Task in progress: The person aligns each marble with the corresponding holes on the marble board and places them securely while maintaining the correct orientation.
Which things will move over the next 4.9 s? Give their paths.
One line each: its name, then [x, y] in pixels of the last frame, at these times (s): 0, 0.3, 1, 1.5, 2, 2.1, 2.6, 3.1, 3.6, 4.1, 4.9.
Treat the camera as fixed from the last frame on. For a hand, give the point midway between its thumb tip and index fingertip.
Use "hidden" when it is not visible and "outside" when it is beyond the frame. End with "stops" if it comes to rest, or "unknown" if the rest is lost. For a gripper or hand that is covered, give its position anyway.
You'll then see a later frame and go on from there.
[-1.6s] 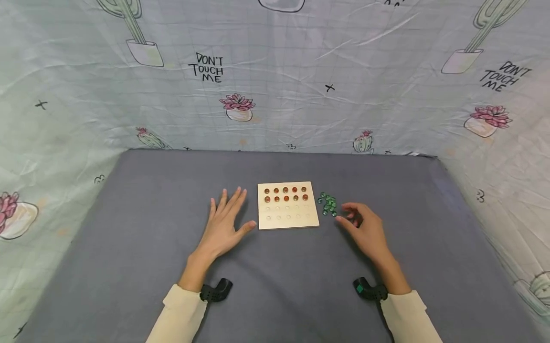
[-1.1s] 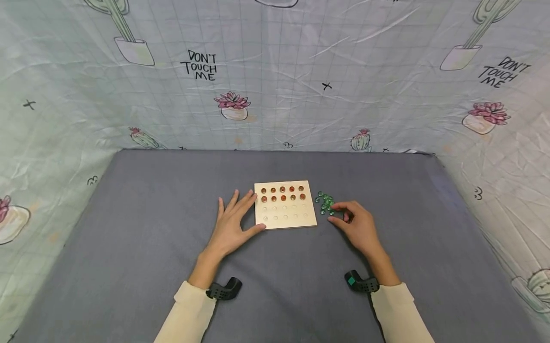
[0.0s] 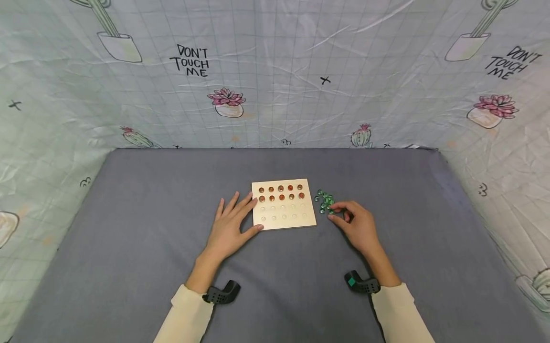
green glass marble: [331, 212] [331, 213] [330, 211] [333, 208] [320, 205] [318, 205] [305, 205] [291, 204] [279, 206] [270, 207] [263, 208]
right hand: [329, 214] [328, 214] [329, 211] [331, 208] [318, 206] [316, 206] [302, 205] [289, 206] [275, 207] [266, 207] [259, 209]

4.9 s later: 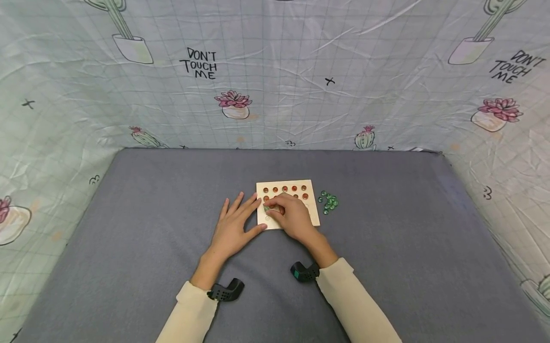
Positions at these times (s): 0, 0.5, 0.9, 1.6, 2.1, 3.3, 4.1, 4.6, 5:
right hand: [264, 209] [263, 209] [263, 209] [264, 209] [273, 209] [322, 213] stops

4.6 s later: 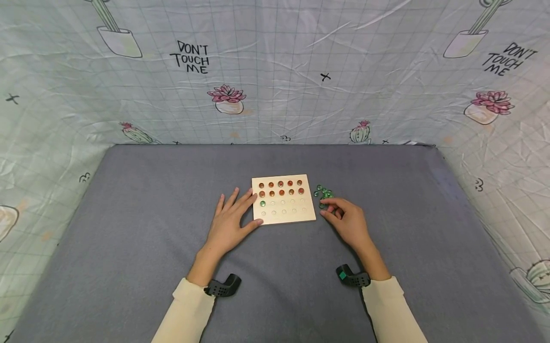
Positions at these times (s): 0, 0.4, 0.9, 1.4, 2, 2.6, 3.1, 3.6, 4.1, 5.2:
green glass marble: [321, 207] [322, 208] [322, 208] [322, 208] [311, 202] [291, 204] [280, 206] [274, 205] stops
right hand: [319, 208] [319, 210] [318, 210] [320, 210] [308, 205] [288, 206] [276, 207] [271, 206] stops

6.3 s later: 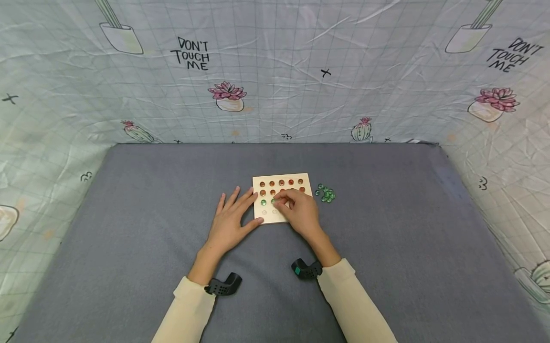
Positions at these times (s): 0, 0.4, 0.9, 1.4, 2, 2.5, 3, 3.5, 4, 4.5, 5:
right hand: [273, 202] [283, 198] [312, 195] [330, 194] [327, 201] [327, 204] [327, 206] stops

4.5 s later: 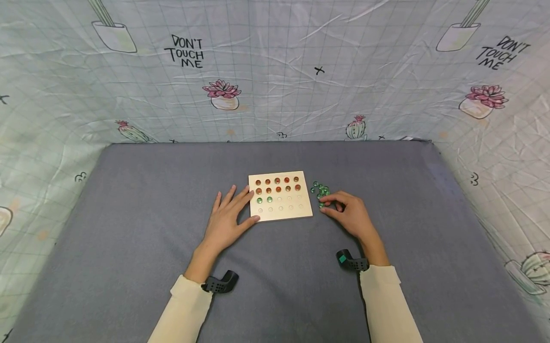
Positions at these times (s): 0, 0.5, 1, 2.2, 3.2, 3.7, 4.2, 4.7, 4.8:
green glass marble: [321, 205] [322, 202] [313, 199] [282, 196] stops
right hand: [319, 206] [319, 205] [310, 201] [280, 198] [278, 199] [280, 198] stops

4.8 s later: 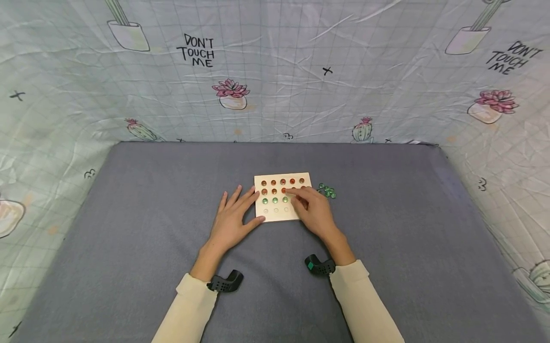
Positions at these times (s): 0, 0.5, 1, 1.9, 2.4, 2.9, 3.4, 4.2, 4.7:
green glass marble: hidden hidden [325, 198] [325, 198] [325, 199] [325, 200] [325, 198] [317, 194] [307, 193]
right hand: [288, 196] [316, 187] [329, 193] [323, 199] [323, 201] [323, 202] [324, 200] [315, 195] [305, 194]

